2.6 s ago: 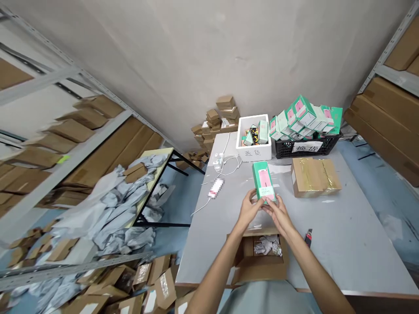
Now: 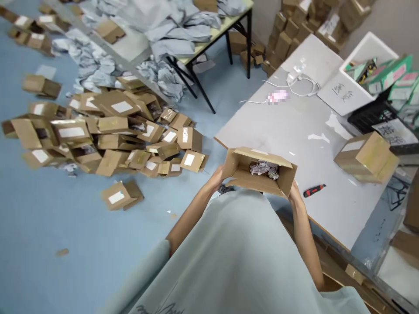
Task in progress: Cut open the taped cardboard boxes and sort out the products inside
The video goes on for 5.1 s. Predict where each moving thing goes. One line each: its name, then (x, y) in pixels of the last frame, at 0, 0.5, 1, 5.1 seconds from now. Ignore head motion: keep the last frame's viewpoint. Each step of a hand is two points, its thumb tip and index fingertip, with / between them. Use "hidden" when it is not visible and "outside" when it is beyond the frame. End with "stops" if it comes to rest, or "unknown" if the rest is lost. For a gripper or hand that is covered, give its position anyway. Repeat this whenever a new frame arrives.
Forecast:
open cardboard box with crumpled paper: (260, 172) (184, 171) (114, 186) outside
left hand: (232, 163)/(237, 163) (102, 198)/(126, 186) outside/(34, 218) outside

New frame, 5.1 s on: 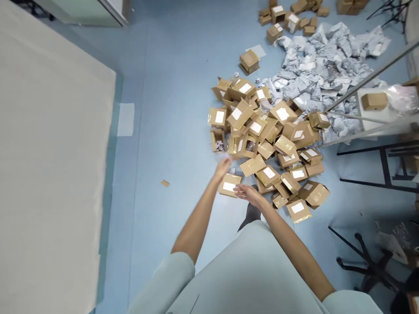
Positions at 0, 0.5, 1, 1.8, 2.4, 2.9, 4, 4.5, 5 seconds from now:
left hand: (252, 178)/(249, 174) (336, 273)/(334, 269) outside outside outside outside outside outside outside
right hand: (238, 185)/(236, 186) (336, 276)/(324, 267) outside outside outside outside outside unknown

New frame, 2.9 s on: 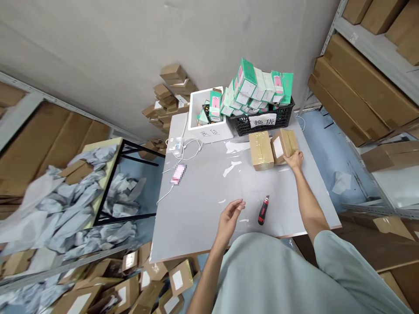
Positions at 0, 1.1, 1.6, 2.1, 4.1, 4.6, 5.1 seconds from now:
small taped cardboard box: (285, 146) (220, 221) (221, 219) (225, 217) (223, 215) (226, 213) (225, 210)
left hand: (242, 205)/(242, 201) (200, 237)/(203, 224) (206, 232)/(209, 222) (206, 228)/(211, 224) (207, 230)/(210, 223) (206, 227)/(210, 221) (208, 232)/(211, 225)
right hand: (283, 156)/(294, 151) (230, 235)/(233, 211) unknown

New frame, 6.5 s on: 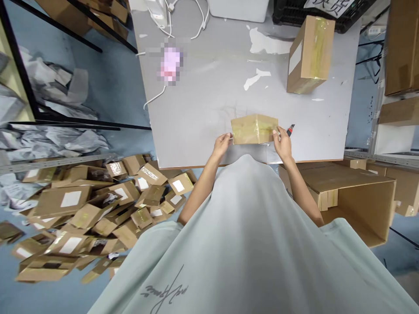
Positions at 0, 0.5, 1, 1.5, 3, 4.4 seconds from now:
small taped cardboard box: (255, 130) (245, 134) (243, 132) (260, 131) (264, 138) (244, 134)
left hand: (232, 131)/(234, 136) (231, 137)/(229, 135) (220, 130)/(223, 134) (239, 133)/(239, 135) (247, 143)/(245, 140) (224, 135)/(228, 139)

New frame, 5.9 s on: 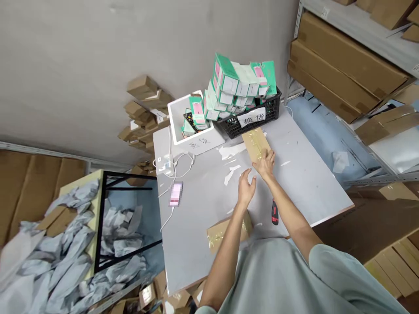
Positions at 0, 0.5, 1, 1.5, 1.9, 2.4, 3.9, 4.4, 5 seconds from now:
taped cardboard box with white label: (257, 147) (280, 138) (276, 134) stops
red and black utility knife: (275, 212) (275, 212) (275, 207) (241, 228) (199, 254) (200, 254) (199, 257) (233, 240) (254, 228)
left hand: (254, 178)/(253, 170) (235, 200)/(234, 194) (218, 229)/(208, 221) (228, 242)/(218, 217) (225, 244)/(220, 217) (228, 243)/(221, 217) (228, 242)/(220, 216) (227, 243)/(220, 218) (225, 223)/(221, 216)
right hand: (250, 162)/(265, 148) (274, 152)/(288, 139) (274, 207)/(284, 193) unknown

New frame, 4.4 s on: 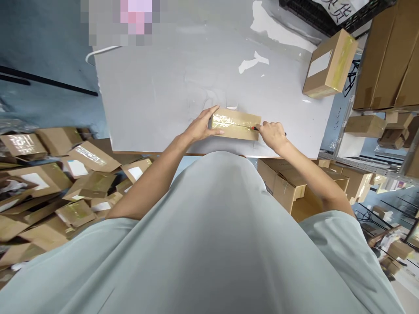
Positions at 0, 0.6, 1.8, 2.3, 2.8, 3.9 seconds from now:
small taped cardboard box: (236, 124) (244, 126) (240, 125) (238, 125) (235, 125) (243, 127)
red and black utility knife: (264, 129) (277, 132) (275, 136) (271, 134) (266, 135) (275, 135)
left hand: (225, 134)/(218, 106) (229, 114)/(219, 106) (227, 114)/(219, 108) (223, 112)/(218, 107) (220, 111)/(216, 106) (232, 115)/(227, 109)
right hand: (264, 128)/(257, 129) (259, 134)/(258, 134) (269, 138)/(267, 136) (267, 133)/(268, 133) (266, 134)/(267, 132) (273, 136)/(270, 136)

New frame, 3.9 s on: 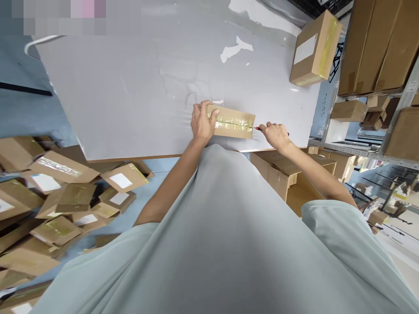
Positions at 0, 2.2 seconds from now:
small taped cardboard box: (232, 122) (218, 122)
red and black utility knife: (266, 129) (237, 130)
left hand: (219, 110)/(213, 104) (198, 111)/(197, 108)
right hand: (264, 129)/(261, 129) (231, 136)/(232, 126)

